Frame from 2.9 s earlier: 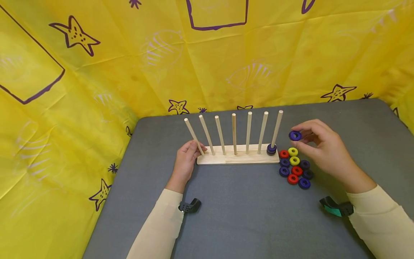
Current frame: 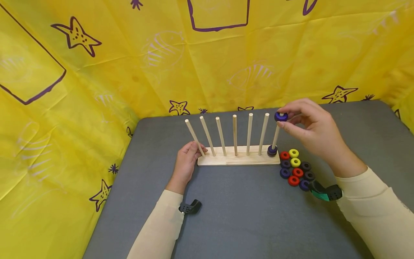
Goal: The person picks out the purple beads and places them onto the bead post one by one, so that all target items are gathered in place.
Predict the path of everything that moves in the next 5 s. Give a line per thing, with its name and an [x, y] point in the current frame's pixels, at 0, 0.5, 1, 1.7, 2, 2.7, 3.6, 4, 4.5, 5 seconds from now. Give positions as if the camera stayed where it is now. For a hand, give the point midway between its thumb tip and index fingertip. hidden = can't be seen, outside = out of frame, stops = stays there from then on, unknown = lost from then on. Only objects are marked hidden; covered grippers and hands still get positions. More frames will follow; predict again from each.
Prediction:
purple ring bead: [281, 117] [273, 145] stops
right hand: [279, 119] [280, 120] [284, 119] [310, 110] [313, 115] [314, 130] [308, 148] [304, 156] [306, 159] [305, 161]

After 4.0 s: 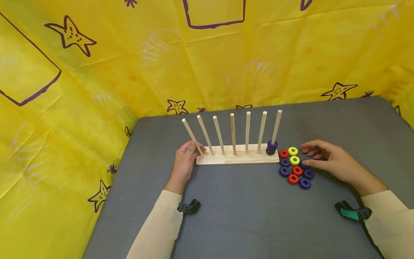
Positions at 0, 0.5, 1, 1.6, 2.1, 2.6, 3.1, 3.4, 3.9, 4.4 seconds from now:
purple ring bead: [304, 164] [304, 164] [305, 163] [309, 154] [309, 153] [310, 152] [311, 150] [311, 149] stops
right hand: [303, 155] [305, 158] [304, 159] [307, 155] [307, 156] [308, 154] [309, 152] stops

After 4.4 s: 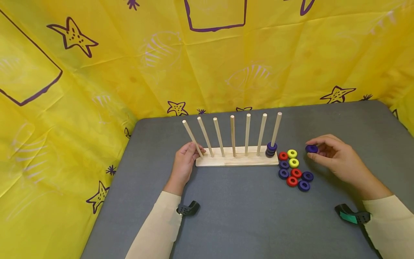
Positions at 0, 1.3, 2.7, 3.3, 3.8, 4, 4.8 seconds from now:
purple ring bead: [312, 149] [303, 141] [286, 119] [281, 114] [280, 115] [279, 116] [272, 142]
right hand: [309, 152] [301, 146] [285, 123] [279, 118] stops

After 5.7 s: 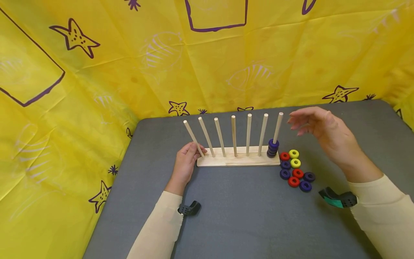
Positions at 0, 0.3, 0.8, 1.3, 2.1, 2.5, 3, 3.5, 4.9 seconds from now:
purple ring bead: [309, 177] [309, 177] [309, 177] [309, 177] [309, 177] [309, 176] [310, 172] [310, 167] [313, 164]
right hand: [307, 113] [312, 119] [318, 129] [320, 141] [313, 156] [307, 167] [307, 170] [309, 169] [311, 165]

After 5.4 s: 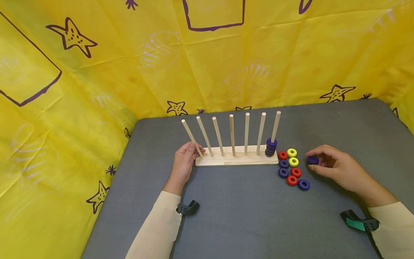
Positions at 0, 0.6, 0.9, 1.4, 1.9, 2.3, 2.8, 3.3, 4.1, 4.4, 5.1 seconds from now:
purple ring bead: [312, 160] [313, 156] [313, 154] [310, 153] [309, 147] [304, 140] [301, 130] [296, 120] [283, 112] [280, 111] [279, 115]
right hand: [309, 163] [310, 159] [310, 158] [308, 157] [307, 152] [300, 144] [297, 132] [294, 124] [282, 116] [278, 115] [278, 118]

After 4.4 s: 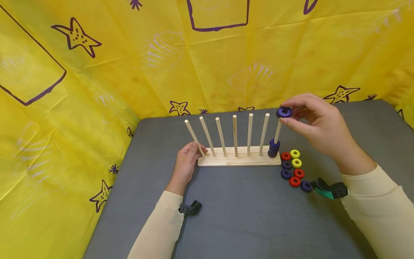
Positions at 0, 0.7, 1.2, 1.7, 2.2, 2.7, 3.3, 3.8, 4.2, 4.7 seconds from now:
purple ring bead: [284, 112] [282, 115] [276, 139] stops
right hand: [282, 116] [281, 119] [283, 119] [287, 119] [302, 113] [311, 117] [316, 133] [312, 150] [307, 164] [304, 178]

